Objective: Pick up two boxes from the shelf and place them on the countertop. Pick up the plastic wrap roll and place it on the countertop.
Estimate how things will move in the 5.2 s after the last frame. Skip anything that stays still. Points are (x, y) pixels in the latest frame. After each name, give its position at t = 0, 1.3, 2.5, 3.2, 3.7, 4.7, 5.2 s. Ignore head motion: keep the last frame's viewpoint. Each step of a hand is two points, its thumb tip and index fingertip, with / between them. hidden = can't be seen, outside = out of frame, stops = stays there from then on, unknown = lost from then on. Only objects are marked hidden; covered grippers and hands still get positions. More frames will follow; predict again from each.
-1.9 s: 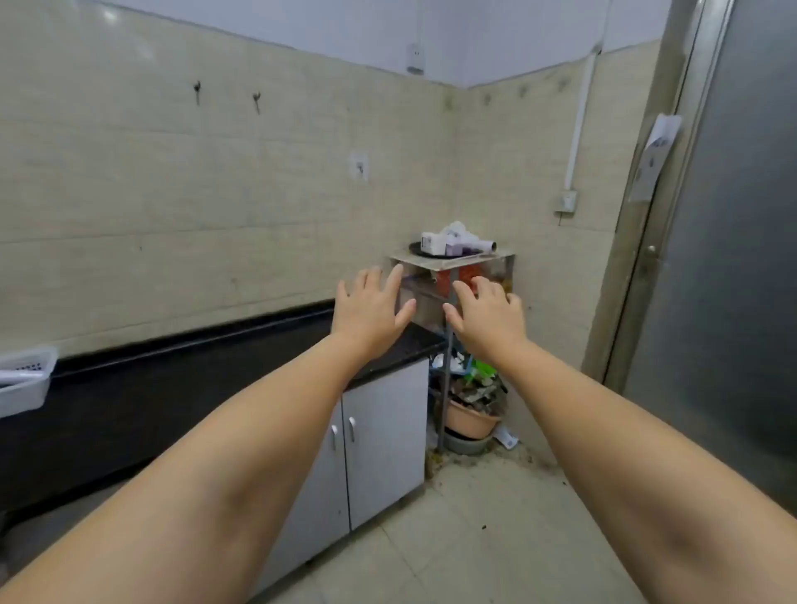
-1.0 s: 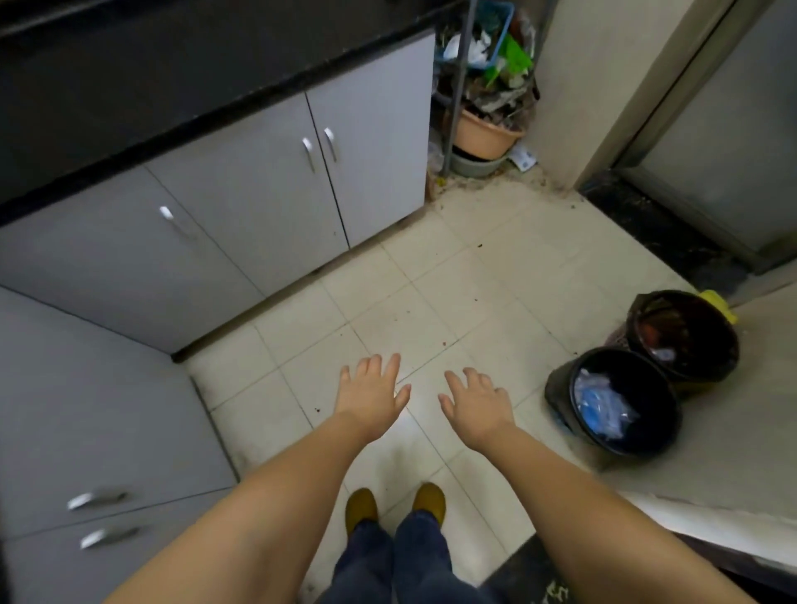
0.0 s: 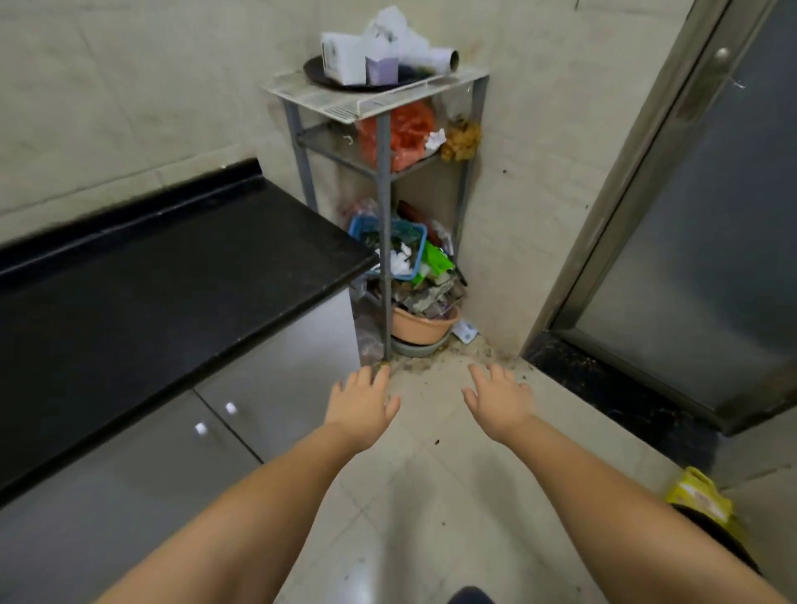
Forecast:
full white tissue pack: (342, 59) (345, 39) (148, 241) (166, 277) stops
lilac cardboard box: (382, 66) (375, 47) (207, 208) (238, 232) stops
thick plastic wrap roll: (426, 59) (426, 59) hidden hidden (373, 33) (404, 43) (289, 18)
printed paper wrapper sleeve: (421, 59) (421, 59) hidden hidden (370, 34) (398, 40) (281, 15)
left hand: (397, 391)/(385, 364) (365, 52)/(343, 44) (148, 246)/(134, 242) (181, 191)/(163, 181) (365, 55)/(360, 53) (380, 84)/(372, 86) (234, 88)/(233, 94)
right hand: (465, 384)/(471, 367) (370, 70)/(376, 57) (221, 218)/(208, 201) (237, 169)/(234, 156) (374, 45)/(376, 27) (388, 42)/(397, 42) (259, 28)/(269, 28)

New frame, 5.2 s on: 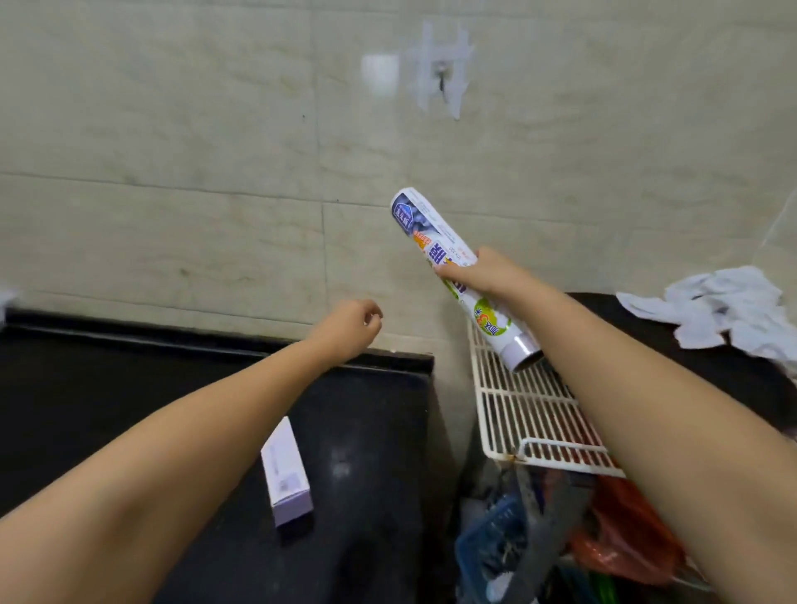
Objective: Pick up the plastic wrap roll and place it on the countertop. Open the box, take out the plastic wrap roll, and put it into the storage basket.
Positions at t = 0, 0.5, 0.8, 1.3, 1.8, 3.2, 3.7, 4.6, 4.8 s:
lilac cardboard box: (285, 471) (285, 471) (283, 463) (214, 429) outside outside outside outside outside
thick plastic wrap roll: (464, 279) (346, 400) (386, 455) (316, 414) (17, 422) outside outside outside outside
printed paper wrapper sleeve: (458, 270) (337, 392) (378, 447) (308, 406) outside outside outside outside outside
left hand: (374, 317)/(379, 318) (283, 421)/(272, 412) (316, 452)/(267, 429) (225, 418)/(194, 418) outside outside outside outside outside
right hand: (433, 270)/(456, 271) (327, 392)/(357, 390) (364, 449)/(394, 444) (296, 413)/(324, 405) outside/(58, 404) outside outside outside outside

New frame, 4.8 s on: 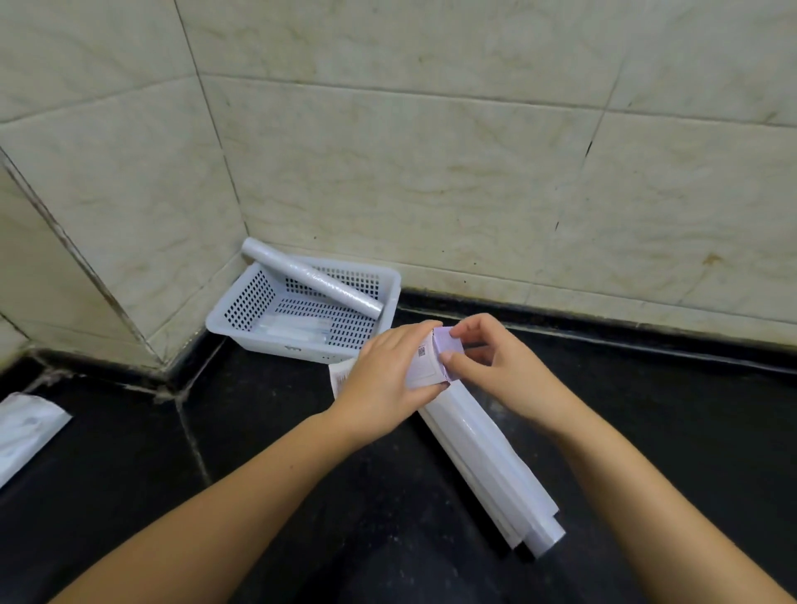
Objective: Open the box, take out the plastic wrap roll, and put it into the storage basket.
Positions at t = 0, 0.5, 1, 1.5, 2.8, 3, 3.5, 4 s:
lilac cardboard box: (396, 369) (388, 355) (421, 351) (423, 360) (381, 341) (380, 344) (377, 346) (341, 409)
bundle of clear bags with blue stripe: hidden hidden hidden hidden hidden hidden (447, 341) (438, 366)
left hand: (452, 376)/(443, 323) (447, 378)/(453, 311) (437, 376)/(439, 317) (443, 382)/(445, 317) (437, 360)/(435, 309) (437, 363)/(434, 308) (431, 365)/(431, 308) (400, 413)/(380, 362)
right hand: (441, 354)/(447, 337) (458, 344)/(465, 337) (471, 346)/(465, 308) (449, 367)/(443, 327) (435, 344)/(432, 335) (436, 341)/(440, 345) (446, 359)/(430, 348) (478, 349)/(467, 351)

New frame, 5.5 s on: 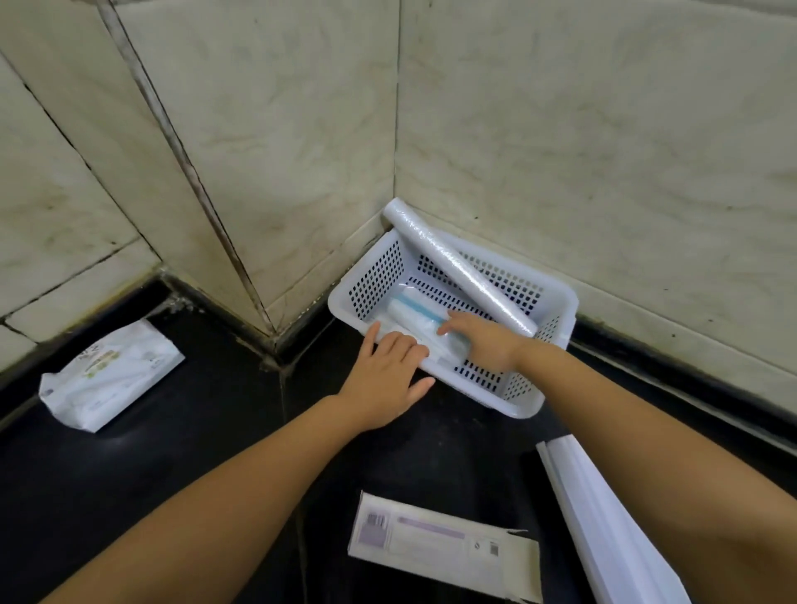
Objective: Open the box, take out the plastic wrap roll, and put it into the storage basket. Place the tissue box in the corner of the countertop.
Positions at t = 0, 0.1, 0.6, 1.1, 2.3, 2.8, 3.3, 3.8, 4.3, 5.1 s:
thick plastic wrap roll: (616, 536) (616, 536) (610, 577) (639, 517) (446, 275) (443, 273) (428, 262) stops
printed paper wrapper sleeve: (611, 531) (611, 531) (595, 572) (560, 504) (479, 481) stops
left hand: (428, 379)/(422, 350) (432, 375)/(427, 346) (562, 541)/(592, 521) (519, 489)/(524, 496) (430, 358)/(412, 363) (431, 359)/(411, 367) (566, 364)/(556, 350) outside outside outside
right hand: (476, 353)/(436, 328) (492, 343)/(453, 319) (615, 540)/(622, 500) (652, 549)/(673, 502) (429, 287)/(435, 251) (434, 292)/(444, 253) (671, 354)/(691, 315) outside outside outside

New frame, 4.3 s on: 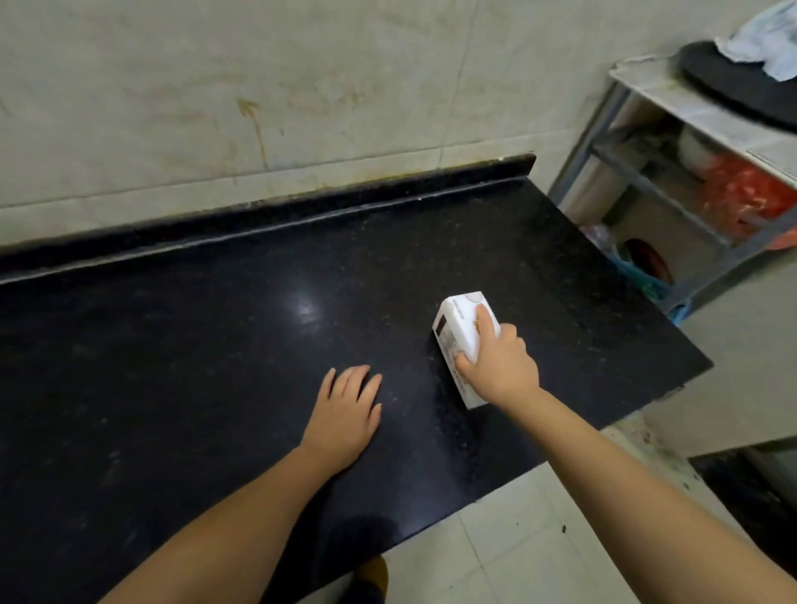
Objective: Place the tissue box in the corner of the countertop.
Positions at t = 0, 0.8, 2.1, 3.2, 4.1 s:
full white tissue pack: (466, 346) (35, 405) outside outside outside
left hand: (374, 414)/(371, 387) outside unknown
right hand: (456, 352)/(482, 305) (66, 386)/(79, 289) outside outside outside

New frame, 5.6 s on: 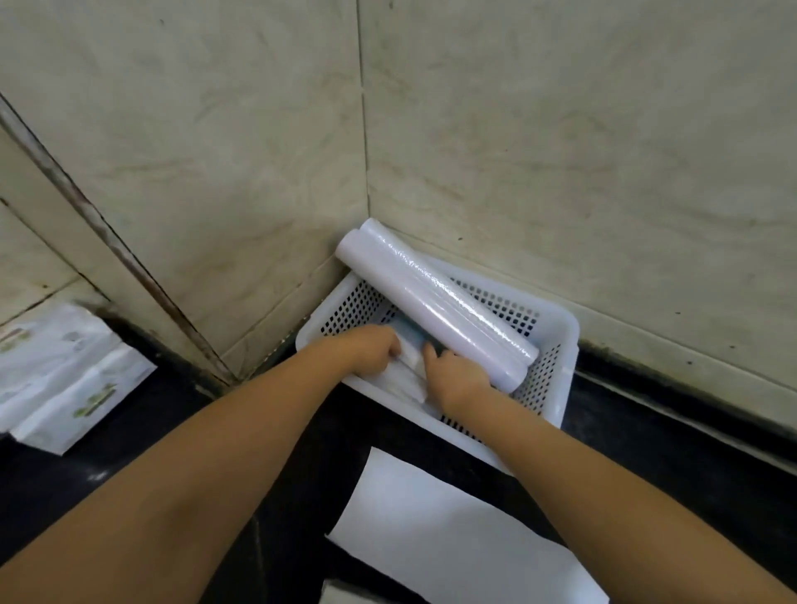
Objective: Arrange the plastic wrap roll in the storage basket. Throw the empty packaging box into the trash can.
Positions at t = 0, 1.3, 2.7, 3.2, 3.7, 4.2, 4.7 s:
lilac cardboard box: (349, 594) (349, 594) (349, 594) (349, 594) outside (328, 589) outside
thick plastic wrap roll: (430, 313) (430, 313) (439, 284) (447, 306) stops
printed paper wrapper sleeve: (458, 536) (458, 536) (458, 536) (458, 536) (441, 535) (580, 549) hidden
bundle of clear bags with blue stripe: (408, 352) (403, 377) stops
thin shiny plastic wrap roll: (451, 290) (451, 290) (425, 315) (425, 324) stops
left hand: (382, 356)/(396, 356) (378, 363)/(382, 356) (405, 344)/(434, 302) (470, 550)/(485, 507) outside outside/(331, 576) unknown
right hand: (432, 389)/(430, 338) (426, 377)/(418, 382) (463, 314)/(465, 284) (581, 469)/(577, 487) (493, 568)/(494, 547) outside unknown

